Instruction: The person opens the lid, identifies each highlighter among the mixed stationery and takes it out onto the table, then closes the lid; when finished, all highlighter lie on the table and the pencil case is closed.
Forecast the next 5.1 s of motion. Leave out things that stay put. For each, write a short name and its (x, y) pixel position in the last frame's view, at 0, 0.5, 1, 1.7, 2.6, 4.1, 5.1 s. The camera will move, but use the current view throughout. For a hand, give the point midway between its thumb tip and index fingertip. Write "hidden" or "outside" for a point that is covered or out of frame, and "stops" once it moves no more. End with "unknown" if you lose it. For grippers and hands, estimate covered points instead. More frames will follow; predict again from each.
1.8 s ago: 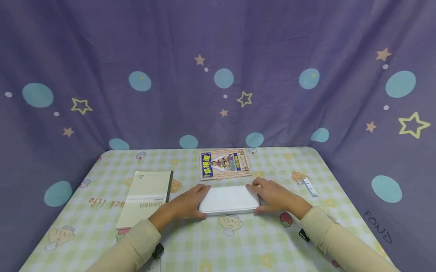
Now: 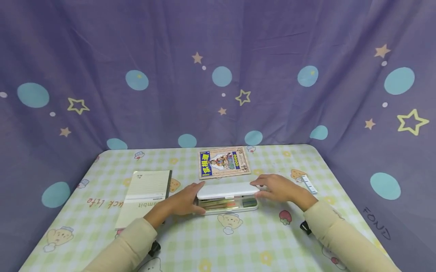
white plastic pencil case: (228, 198) (228, 196) (227, 191) (227, 189) stops
right hand: (247, 190) (247, 175) (244, 164) (241, 161) (243, 165) (233, 198) (235, 195)

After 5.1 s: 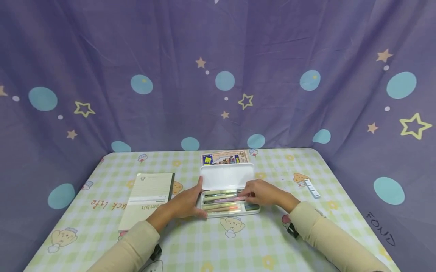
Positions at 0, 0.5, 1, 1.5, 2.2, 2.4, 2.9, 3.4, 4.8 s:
pink highlighter: (230, 199) (238, 194) (250, 190) (265, 187) (275, 190) stops
right hand: (237, 198) (243, 193) (255, 190) (271, 188) (280, 188) (279, 190) (279, 190) (280, 188) (239, 190)

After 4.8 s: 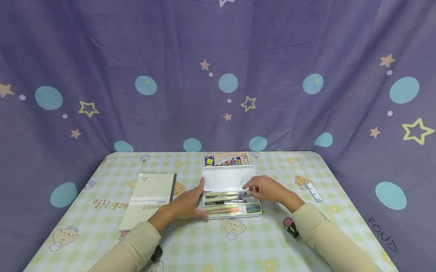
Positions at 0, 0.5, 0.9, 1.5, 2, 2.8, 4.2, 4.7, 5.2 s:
pale yellow-green highlighter: (221, 198) (221, 198) (222, 198) (222, 199) (223, 199) (233, 195) (266, 190) (273, 189) (275, 189)
right hand: (241, 192) (231, 196) (228, 199) (228, 200) (230, 196) (240, 192) (275, 188) (282, 187) (282, 188)

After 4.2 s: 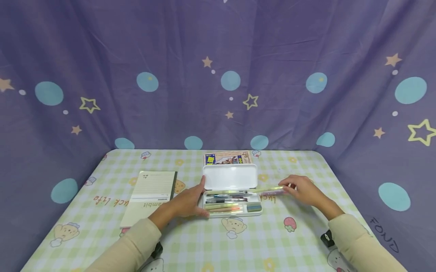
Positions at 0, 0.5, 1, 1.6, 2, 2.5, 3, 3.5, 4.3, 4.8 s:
pale yellow-green highlighter: (268, 190) (276, 189) (278, 189) (276, 189) (280, 193) stops
right hand: (276, 188) (283, 187) (283, 188) (283, 189) (283, 188) (275, 184) (257, 184) (244, 187) (229, 194) (230, 194)

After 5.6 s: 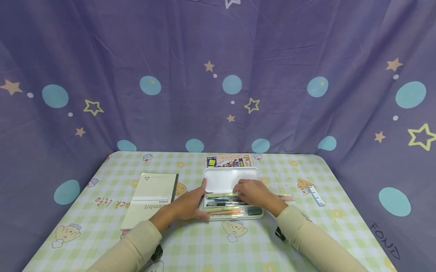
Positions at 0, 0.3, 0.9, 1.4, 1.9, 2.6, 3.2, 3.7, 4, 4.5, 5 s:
pale yellow-green highlighter: (223, 195) (224, 195) (230, 194) (242, 192) (259, 188) (276, 190) stops
right hand: (231, 194) (232, 193) (238, 192) (249, 190) (265, 187) (280, 190) (283, 191) (283, 191) (283, 190) (273, 189) (259, 195)

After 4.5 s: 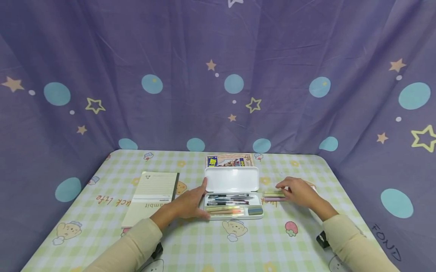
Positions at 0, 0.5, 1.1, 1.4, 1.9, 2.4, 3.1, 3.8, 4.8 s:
pale yellow highlighter: (223, 208) (223, 208) (223, 208) (223, 208) (223, 208) (223, 208) (229, 206) (244, 196) (275, 189)
right hand: (274, 189) (260, 195) (239, 200) (233, 203) (229, 208) (230, 207) (237, 202) (251, 194) (281, 188)

